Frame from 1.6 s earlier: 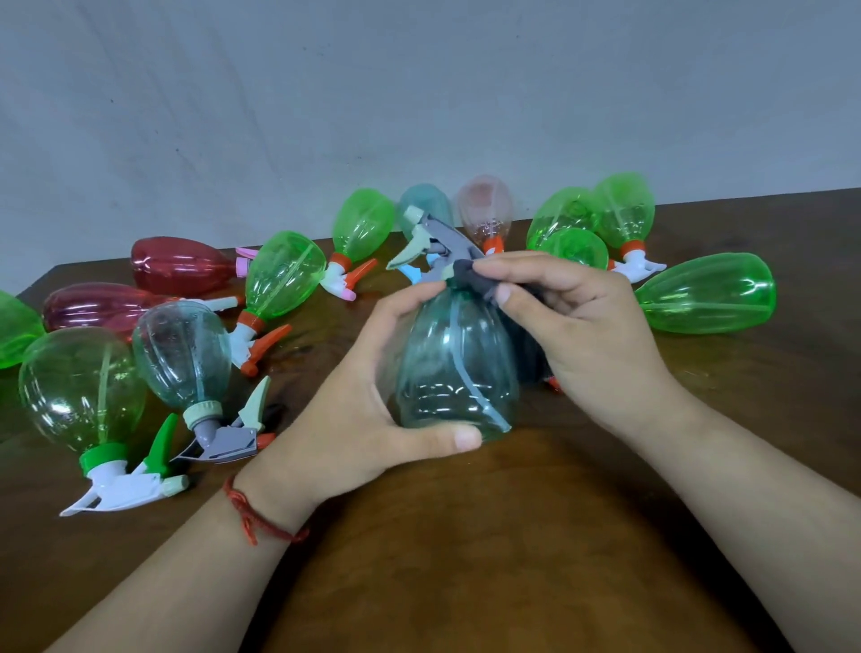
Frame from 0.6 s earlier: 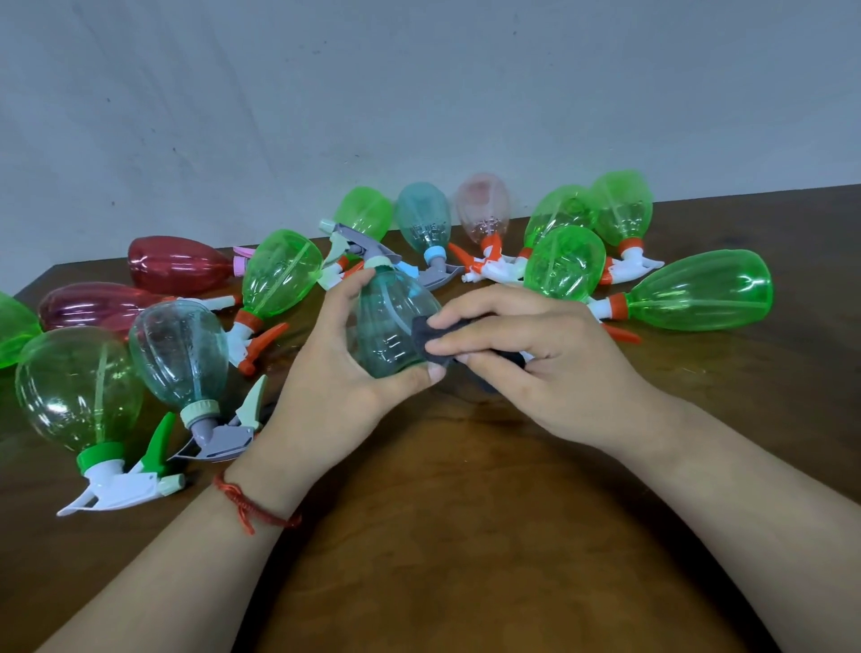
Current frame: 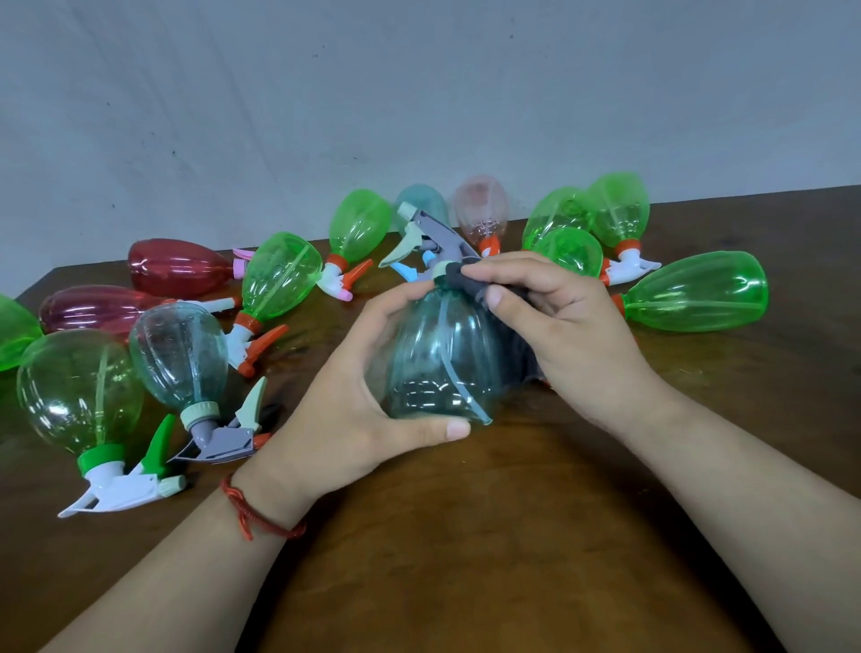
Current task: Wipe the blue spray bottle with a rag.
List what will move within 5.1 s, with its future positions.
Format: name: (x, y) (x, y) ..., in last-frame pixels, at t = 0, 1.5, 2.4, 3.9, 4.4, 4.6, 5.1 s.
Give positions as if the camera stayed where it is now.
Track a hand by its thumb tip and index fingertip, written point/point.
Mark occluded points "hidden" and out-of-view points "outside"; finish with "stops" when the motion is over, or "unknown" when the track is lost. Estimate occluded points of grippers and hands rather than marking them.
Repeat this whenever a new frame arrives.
teal spray bottle with gray head and mint nozzle: (443, 334) (442, 337) (391, 311) (406, 315) (446, 338) (440, 340) (387, 311)
dark gray rag: (509, 330) (514, 331) (471, 358) (479, 350) (507, 337) (499, 339) (432, 345)
left hand: (454, 424)/(428, 296) (458, 429)/(433, 294) (441, 379)/(386, 271) (446, 391)/(396, 274) (467, 427)/(435, 288) (472, 426)/(433, 285) (442, 375)/(377, 263)
right hand: (487, 298)/(467, 276) (494, 294)/(483, 273) (466, 335)/(438, 322) (476, 318)/(454, 298) (489, 299)/(477, 275) (484, 307)/(465, 285) (460, 349)/(432, 345)

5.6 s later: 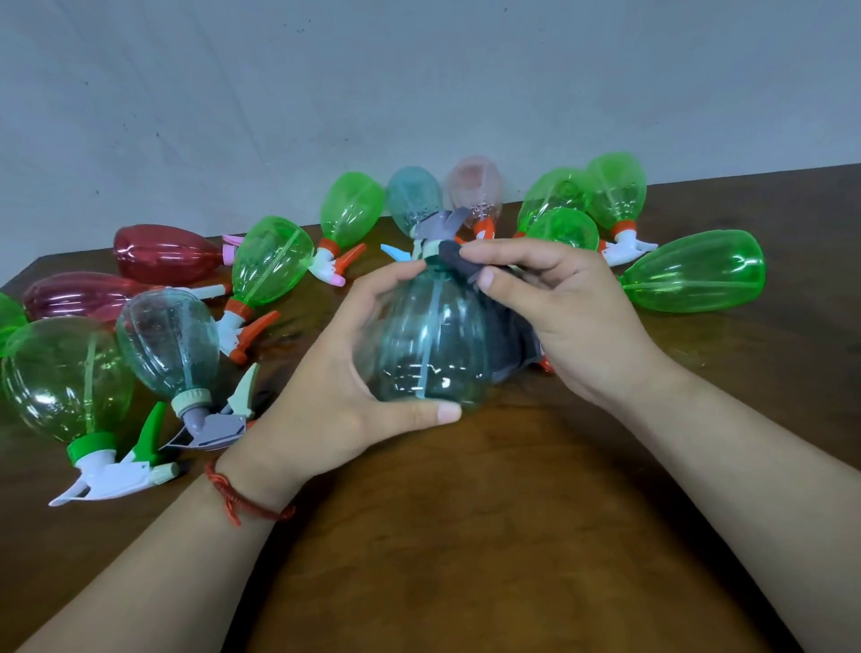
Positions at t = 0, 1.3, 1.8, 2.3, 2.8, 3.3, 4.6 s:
teal spray bottle with gray head and mint nozzle: (432, 320) (424, 308) (402, 301) (406, 304) (418, 301) (390, 293) (374, 283)
dark gray rag: (503, 323) (497, 320) (478, 328) (487, 329) (491, 316) (470, 338) (461, 323)
left hand: (447, 410)/(422, 279) (449, 384)/(408, 264) (444, 373)/(395, 255) (445, 369)/(399, 260) (446, 377)/(401, 254) (431, 358)/(381, 251) (403, 300)/(355, 240)
right hand: (482, 280)/(469, 256) (480, 290)/(472, 262) (469, 302)/(454, 279) (472, 293)/(461, 267) (478, 290)/(463, 264) (463, 306)/(446, 286) (471, 308)/(448, 294)

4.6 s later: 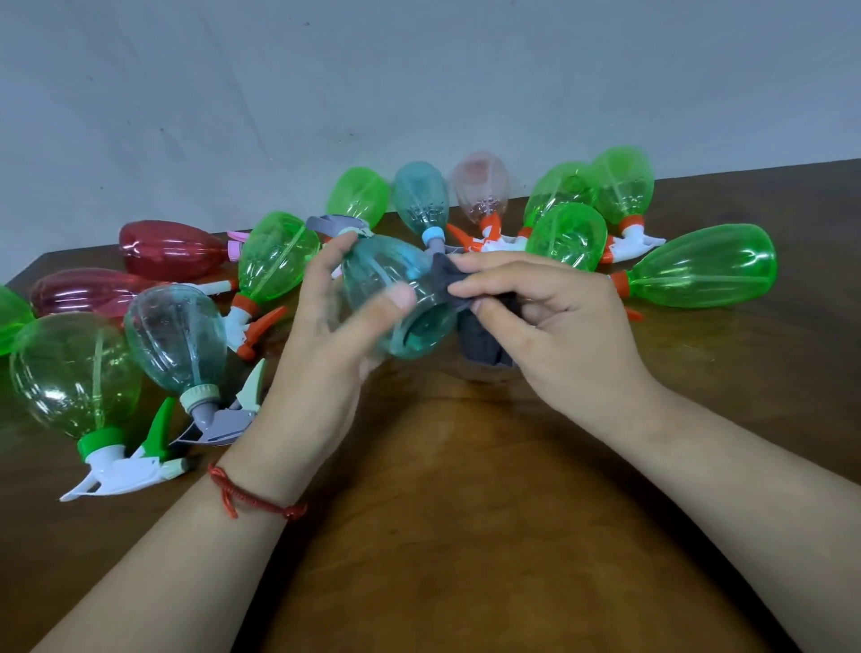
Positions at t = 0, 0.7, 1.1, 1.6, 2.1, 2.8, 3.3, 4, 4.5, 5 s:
teal spray bottle with gray head and mint nozzle: (385, 277) (382, 281) (364, 259) (378, 265) (378, 260) (377, 258) (371, 275) (440, 345) (440, 349) (443, 355)
dark gray rag: (472, 318) (473, 321) (438, 388) (473, 349) (456, 376) (459, 381) (483, 319) (537, 243) (512, 243) (452, 249)
left hand: (414, 294)/(365, 234) (370, 267)/(348, 233) (394, 277)/(339, 219) (397, 289)/(352, 223) (395, 284)/(348, 221) (391, 290)/(349, 227) (378, 294)/(326, 216) (447, 374)/(433, 257) (450, 377)/(446, 268) (459, 378)/(456, 279)
right hand: (482, 302)/(459, 288) (472, 287)/(466, 248) (434, 330)/(412, 322) (471, 293)/(450, 274) (448, 314)/(434, 297) (447, 322)/(432, 308) (478, 284)/(474, 254) (527, 235)/(520, 202) (522, 244)/(500, 219) (493, 260)/(468, 243)

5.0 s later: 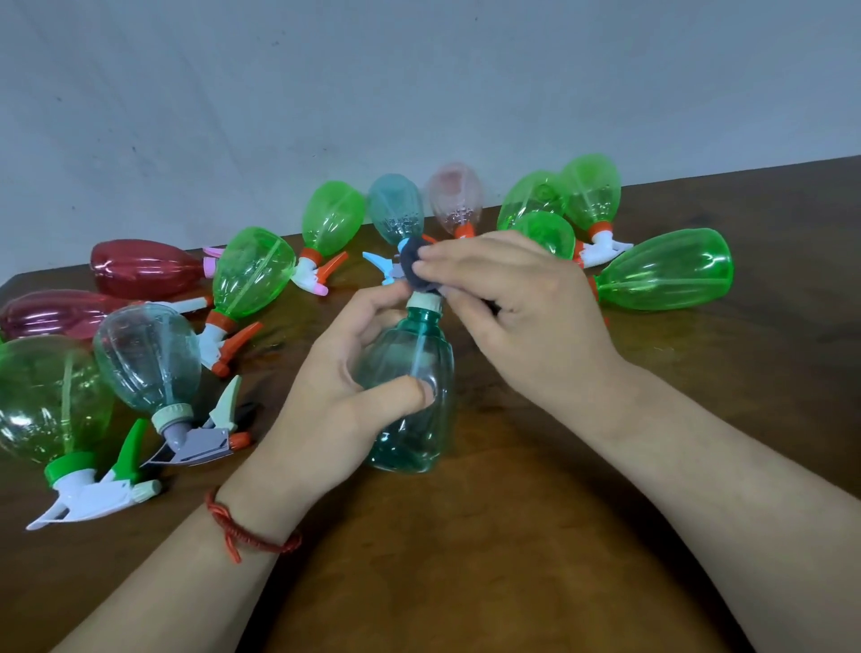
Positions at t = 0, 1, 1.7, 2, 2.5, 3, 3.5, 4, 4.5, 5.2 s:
teal spray bottle with gray head and mint nozzle: (410, 366) (379, 343) (388, 358) (396, 351) (399, 357) (360, 327) (379, 323) (373, 300) (385, 305) (421, 340)
dark gray rag: (416, 263) (479, 316) (480, 273) (462, 292) (474, 296) (507, 301) (455, 345) (465, 345) (449, 351) (479, 280)
left hand: (426, 389)/(421, 291) (372, 364)/(375, 269) (400, 391)/(400, 280) (412, 398)/(420, 284) (409, 406)/(426, 293) (386, 368)/(359, 250) (361, 302)/(356, 294) (351, 313)/(340, 285) (331, 295)/(360, 267) (423, 359)/(421, 300)
right hand: (457, 272)/(431, 256) (470, 275)/(460, 248) (482, 266)/(465, 239) (460, 268)/(436, 243) (474, 255)/(434, 251) (508, 251)/(488, 232) (441, 298)/(417, 274) (456, 298)/(439, 274) (446, 300)/(431, 274) (490, 256)/(462, 237)

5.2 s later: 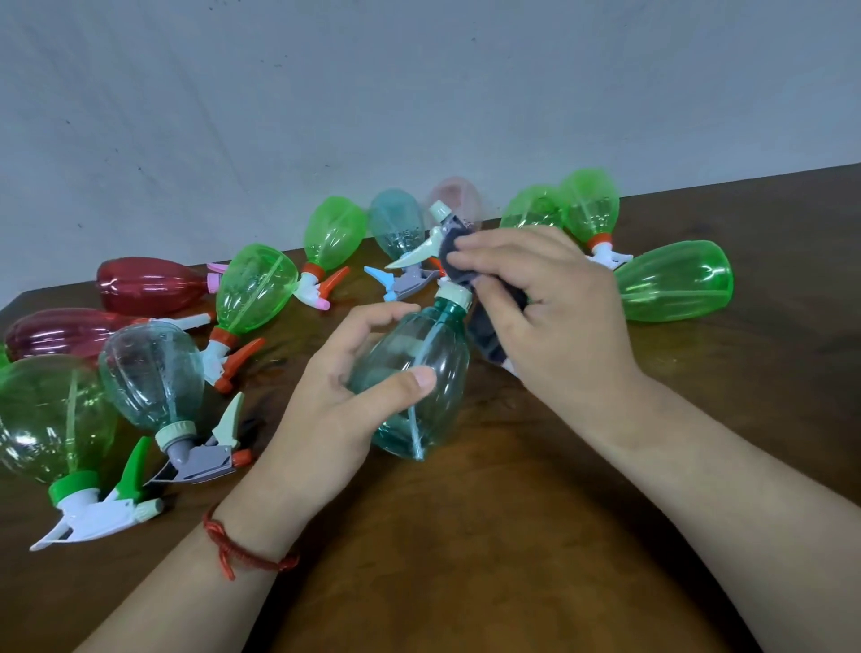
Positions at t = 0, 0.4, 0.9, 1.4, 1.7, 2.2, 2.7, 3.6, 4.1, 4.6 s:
teal spray bottle with gray head and mint nozzle: (422, 357) (426, 361) (430, 361) (426, 360) (403, 348) (407, 358) (422, 359) (353, 305) (339, 302) (320, 290)
dark gray rag: (479, 296) (496, 260) (482, 267) (487, 268) (501, 319) (497, 305) (477, 277) (463, 307) (378, 398) (414, 380)
left hand: (424, 376)/(421, 317) (443, 389)/(428, 318) (457, 393)/(434, 318) (440, 385)/(427, 322) (413, 368)/(402, 314) (406, 373)/(403, 318) (434, 384)/(423, 322) (342, 299)/(329, 273) (298, 280)/(361, 278) (297, 279)/(332, 272)
right hand: (489, 273)/(461, 254) (497, 252)/(480, 229) (482, 263)/(457, 241) (495, 265)/(466, 247) (501, 277)/(473, 265) (495, 278)/(475, 244) (491, 276)/(458, 246) (469, 292)/(451, 252) (378, 373)/(356, 368) (425, 362)/(399, 346)

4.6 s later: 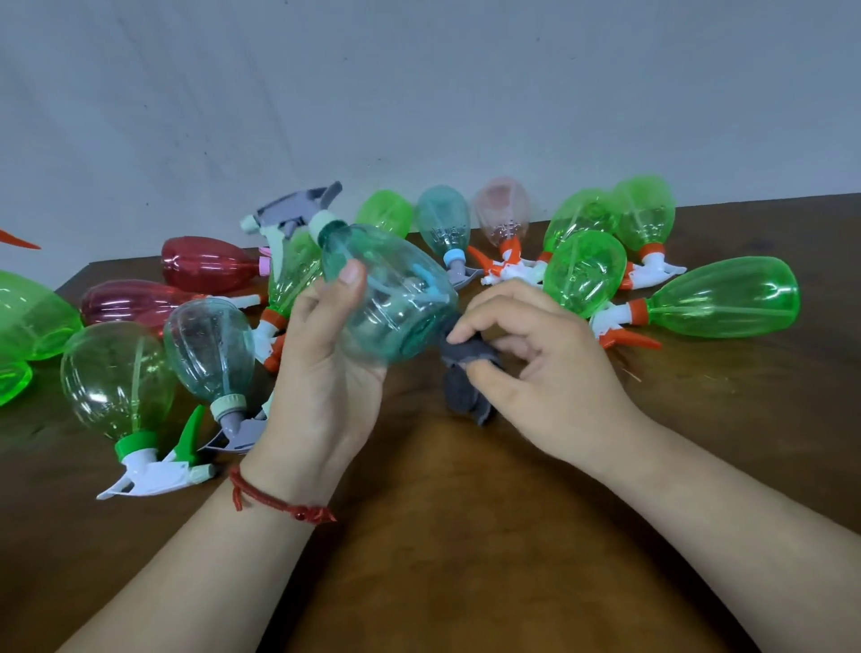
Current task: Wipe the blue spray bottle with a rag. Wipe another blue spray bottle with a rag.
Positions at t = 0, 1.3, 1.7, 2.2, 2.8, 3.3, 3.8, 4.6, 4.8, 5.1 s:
teal spray bottle with gray head and mint nozzle: (379, 280) outside outside outside outside stops
dark gray rag: (464, 374) outside outside outside (29, 508) (289, 477) (410, 411) (451, 354) (454, 350) (450, 355)
blue spray bottle with gray head and orange nozzle: (214, 364) (214, 364) (214, 364) (214, 364) (214, 364) (214, 364) (230, 375) (351, 351) (341, 336) (339, 333)
left hand: (362, 267)/(391, 263) outside outside outside outside (105, 398)/(112, 405) (164, 391)/(245, 380) (352, 321)/(346, 288) (360, 371)/(303, 289) (385, 367)/(313, 314)
right hand: (474, 358)/(453, 340) outside outside outside (14, 418)/outside (270, 432)/(263, 411) (403, 367)/(389, 350) (453, 316)/(440, 292) (455, 315)/(442, 293) (453, 318)/(441, 300)

